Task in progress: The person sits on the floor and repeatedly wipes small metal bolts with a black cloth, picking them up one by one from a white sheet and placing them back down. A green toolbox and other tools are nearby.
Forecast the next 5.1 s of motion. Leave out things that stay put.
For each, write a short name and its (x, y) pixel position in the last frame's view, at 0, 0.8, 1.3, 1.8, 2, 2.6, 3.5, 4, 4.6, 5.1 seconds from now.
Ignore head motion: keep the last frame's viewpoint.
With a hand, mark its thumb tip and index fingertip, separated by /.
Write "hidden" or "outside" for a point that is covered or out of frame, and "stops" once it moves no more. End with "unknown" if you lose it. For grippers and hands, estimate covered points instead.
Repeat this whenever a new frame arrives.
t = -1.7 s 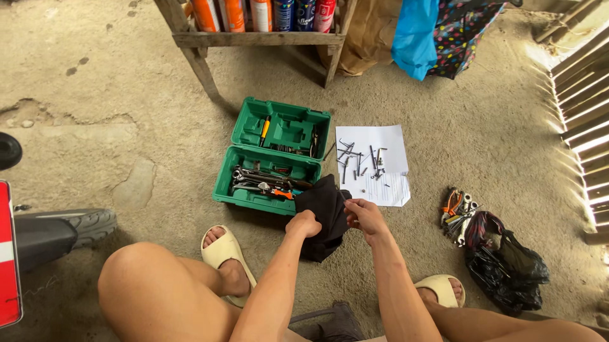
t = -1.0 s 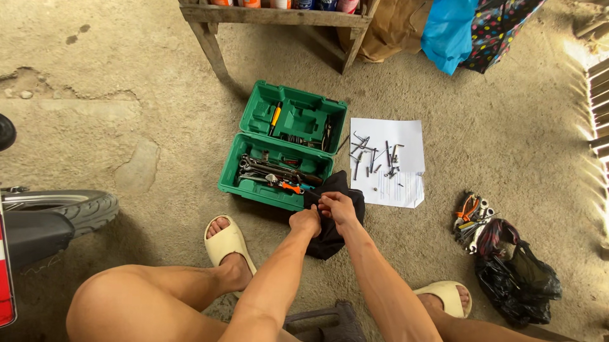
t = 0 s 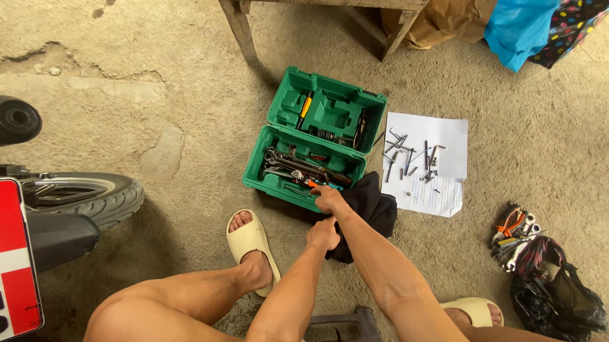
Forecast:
black cloth: (367, 211) (370, 212) (369, 221) (367, 222) (365, 221) (365, 218) (375, 256) (373, 254) (376, 262) (371, 257)
long dark metal bolt: (390, 169) (390, 169) (390, 169) (390, 169) (385, 165) (396, 183) (418, 223) stops
left hand: (332, 236)/(335, 219) (339, 232)/(338, 213) (355, 208)/(347, 183) (349, 197)/(348, 198) (347, 197)/(347, 197) (354, 202)/(346, 196) (391, 232)/(395, 226) (376, 222)/(384, 217) (397, 235)/(397, 232) (382, 220)/(386, 223)
right hand: (321, 199)/(312, 190) (314, 193)/(320, 183) (388, 187)/(389, 182) (384, 172)/(392, 160) (385, 172)/(389, 164) (403, 190)/(402, 190) (400, 240)/(392, 236) (402, 229)/(400, 224) (398, 232)/(399, 225) (393, 232)/(392, 220)

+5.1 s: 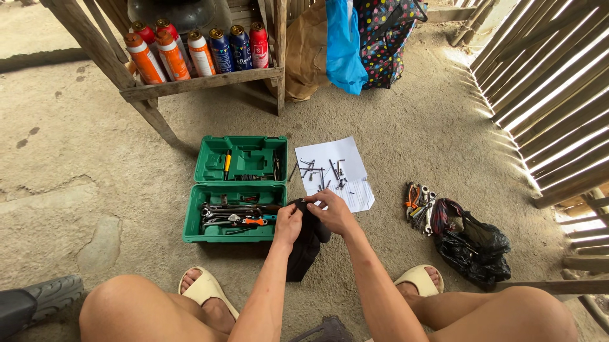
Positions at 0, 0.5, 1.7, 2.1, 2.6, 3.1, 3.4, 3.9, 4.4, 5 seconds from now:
left hand: (302, 206)/(307, 209) (298, 205)/(300, 201) (302, 204)/(305, 201) (301, 208)/(304, 211) (298, 209)/(296, 218) (305, 211)/(303, 213) (308, 213)/(312, 221) (312, 215)/(315, 217) (308, 213)/(311, 211) (300, 209)/(302, 205)
right hand: (308, 206)/(306, 200) (309, 211)/(310, 207) (320, 200)/(322, 200) (318, 200)/(321, 207) (315, 202)/(316, 210) (310, 207)/(313, 207) (309, 210)/(311, 208) (308, 207)/(315, 207) (315, 201)/(316, 204) (311, 206)/(309, 208)

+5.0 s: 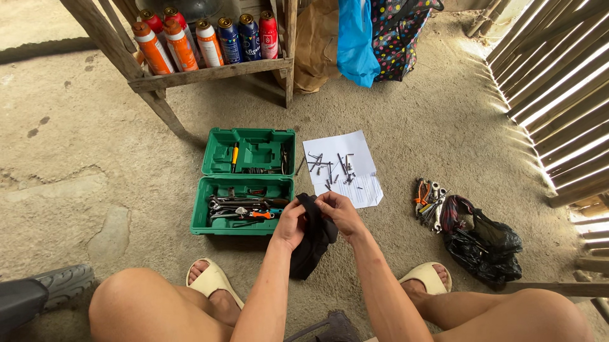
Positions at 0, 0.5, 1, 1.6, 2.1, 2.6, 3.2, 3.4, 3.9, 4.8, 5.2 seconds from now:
left hand: (306, 204)/(308, 201) (311, 205)/(312, 203) (313, 205)/(316, 207) (310, 206)/(308, 212) (323, 218)/(326, 222) (313, 208)/(319, 211) (312, 207)/(314, 207) (310, 206)/(312, 206) (308, 206)/(310, 204) (311, 203)/(315, 203) (314, 205)/(315, 199)
right hand: (317, 201)/(315, 204) (323, 201)/(321, 203) (320, 205)/(317, 207) (319, 206)/(321, 207) (319, 202)/(325, 210) (316, 207)/(315, 204) (317, 213)/(316, 207) (317, 212)/(322, 212) (317, 211)/(318, 209) (318, 202)/(317, 211) (319, 201)/(315, 204)

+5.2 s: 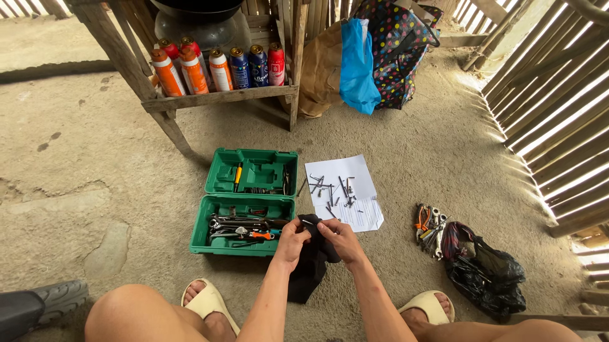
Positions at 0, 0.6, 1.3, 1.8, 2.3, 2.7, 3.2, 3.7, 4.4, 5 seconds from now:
small silver hex key: (307, 222) (313, 214) (322, 227) (322, 223) (319, 223) (324, 228) (304, 232) stops
left hand: (314, 227)/(316, 221) (311, 219)/(314, 218) (311, 224)/(315, 222) (311, 223)/(314, 222) (305, 226)/(310, 226) (301, 232)/(306, 242) (289, 253)/(284, 253) (294, 257)/(291, 257) (293, 264)/(291, 267) (288, 264)/(286, 263)
right hand: (319, 224)/(315, 226) (321, 221)/(319, 221) (321, 228)/(321, 224) (323, 226)/(322, 222) (328, 218)/(327, 219) (334, 217)/(330, 219) (308, 220)/(305, 221) (307, 221)/(303, 222) (308, 225)/(301, 231) (305, 225)/(300, 230)

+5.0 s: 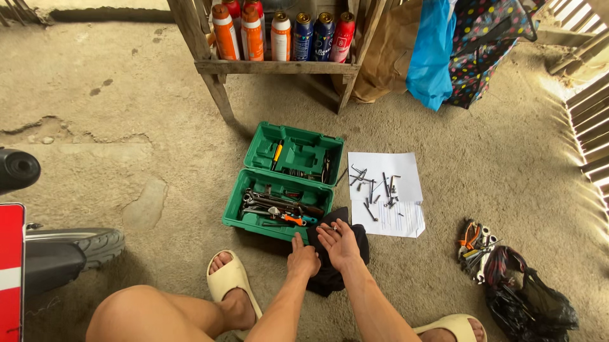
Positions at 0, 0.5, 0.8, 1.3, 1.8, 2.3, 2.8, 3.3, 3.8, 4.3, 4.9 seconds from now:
black cloth: (333, 256) (342, 251) (341, 251) (332, 254) (331, 257) (332, 259) (330, 261) (334, 251) (333, 251) (332, 258) (331, 244)
small silver hex key: (333, 229) (318, 222) (304, 203) hidden hidden hidden hidden hidden hidden hidden hidden
left hand: (315, 257)/(313, 255) (310, 254)/(305, 250) (309, 254)/(302, 251) (309, 257)/(304, 254) (308, 256)/(304, 254) (307, 256)/(305, 253) (312, 245)/(305, 240) (311, 246)/(303, 244) (307, 241)/(301, 244) (316, 222)/(317, 225) (295, 209)/(292, 199)
right hand: (340, 222)/(333, 226) (333, 213)/(321, 217) (323, 197)/(314, 206) (339, 210)/(330, 214) (348, 212)/(336, 215) (336, 211)/(327, 214) (324, 194)/(316, 202) (310, 186)/(305, 195) (316, 186)/(307, 193) (328, 242)/(322, 228) (344, 202)/(334, 207)

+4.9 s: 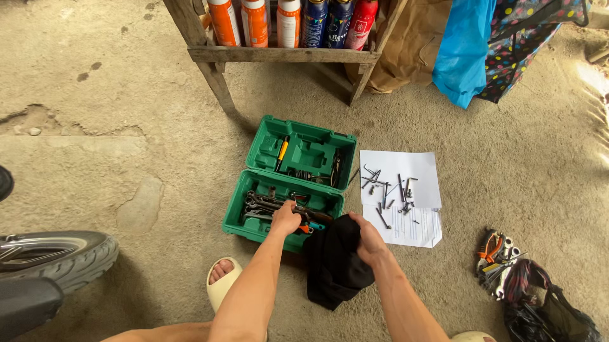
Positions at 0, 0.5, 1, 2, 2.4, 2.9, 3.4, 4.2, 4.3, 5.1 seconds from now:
black cloth: (336, 261) (334, 258) (335, 261) (334, 264) (339, 270) (358, 290) (356, 300) (356, 274) (357, 270) (357, 262)
left hand: (297, 215)/(293, 203) (299, 207)/(299, 197) (300, 214)/(299, 203) (304, 230)/(307, 224) (330, 249)/(331, 245) (350, 261)/(351, 258) (357, 278)/(362, 273) (347, 245)/(355, 245) (346, 241)/(354, 240) (346, 229)/(352, 229)
right hand: (351, 214)/(340, 218) (303, 217)/(311, 212) (306, 220)/(320, 211) (321, 230)/(323, 213) (345, 249)/(357, 227) (389, 276)/(384, 248) (373, 272)/(365, 273) (402, 231)/(399, 232) (401, 229)/(400, 228) (382, 230)/(384, 229)

